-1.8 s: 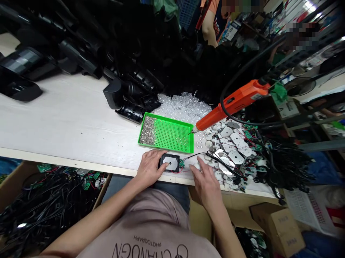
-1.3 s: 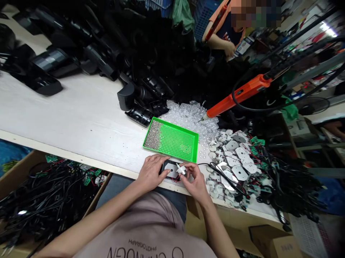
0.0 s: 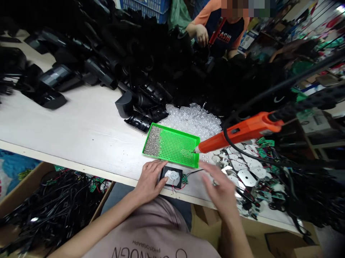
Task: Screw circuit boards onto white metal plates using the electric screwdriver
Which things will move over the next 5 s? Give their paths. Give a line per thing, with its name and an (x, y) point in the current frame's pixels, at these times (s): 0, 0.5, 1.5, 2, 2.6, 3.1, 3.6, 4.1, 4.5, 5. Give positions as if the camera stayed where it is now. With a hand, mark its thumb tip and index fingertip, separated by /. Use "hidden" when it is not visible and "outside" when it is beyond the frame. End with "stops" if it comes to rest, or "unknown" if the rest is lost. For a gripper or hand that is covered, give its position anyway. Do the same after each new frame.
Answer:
orange electric screwdriver: (240, 133) (241, 117) (228, 146) (224, 146) (241, 162) (242, 172) (234, 175) (218, 173) (247, 168) (249, 186)
left hand: (165, 177)/(168, 162) (173, 178)/(176, 170) (172, 176)/(175, 168) (172, 176)/(175, 169) (174, 180)/(176, 174) (174, 184)/(177, 181) (168, 180)/(173, 165) (172, 178)/(174, 169) (170, 177)/(175, 169) (175, 185)/(176, 186)
right hand: (200, 173)/(199, 161) (213, 125)/(223, 110) (217, 152)/(205, 142) (210, 151)/(206, 141) (235, 181)/(206, 149) (242, 190)/(204, 153) (225, 186)/(209, 156) (206, 183)/(196, 160) (240, 187)/(213, 154) (247, 206)/(211, 164)

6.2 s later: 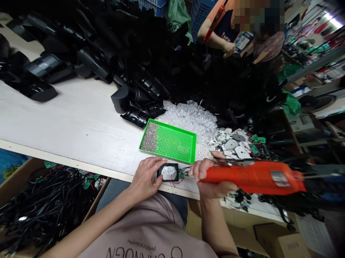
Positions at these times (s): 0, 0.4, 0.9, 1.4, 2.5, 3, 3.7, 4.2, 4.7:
orange electric screwdriver: (249, 176) (218, 165) (216, 166) (233, 176) (218, 161) (200, 168) (249, 172) (216, 143) (244, 156)
left hand: (160, 174)/(168, 162) (170, 175)/(172, 165) stops
right hand: (239, 190)/(216, 156) (205, 174)/(194, 151) (196, 174)/(188, 161) (220, 173)/(206, 149) (217, 174)/(192, 143) (187, 182)/(175, 153) (225, 178)/(208, 146) (209, 148)/(200, 136) (232, 167)/(209, 137)

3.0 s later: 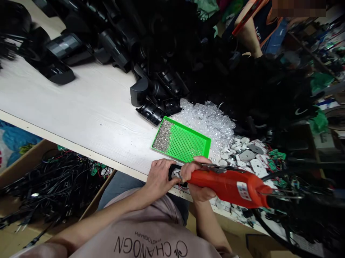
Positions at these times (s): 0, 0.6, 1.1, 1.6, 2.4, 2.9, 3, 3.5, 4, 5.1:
orange electric screwdriver: (229, 186) (288, 205) (235, 156) (287, 186) (226, 191) (276, 204) (288, 207) (233, 154) (281, 183) (237, 196)
right hand: (213, 200)/(197, 161) (259, 202)/(238, 160) (232, 159)/(221, 143) (272, 194)/(241, 151) (208, 204)/(194, 167) unknown

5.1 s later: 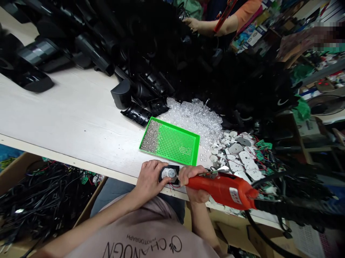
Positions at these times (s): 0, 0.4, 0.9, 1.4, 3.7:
orange electric screwdriver: (221, 190) (214, 181) (235, 134) stops
white plate with wired green circuit board: (169, 174) (168, 174) (169, 175) (168, 174) (68, 176)
clear plastic lens: (171, 173) (170, 173) (171, 174) (169, 173) (68, 175)
left hand: (170, 177)/(167, 166) (170, 177)/(168, 164) (165, 186)/(166, 162) (164, 183)/(167, 162) (58, 184)/(66, 172)
right hand: (206, 196)/(191, 179) (207, 195)/(190, 169) (175, 179)/(177, 169) (174, 175)/(174, 169) (37, 242)/(45, 229)

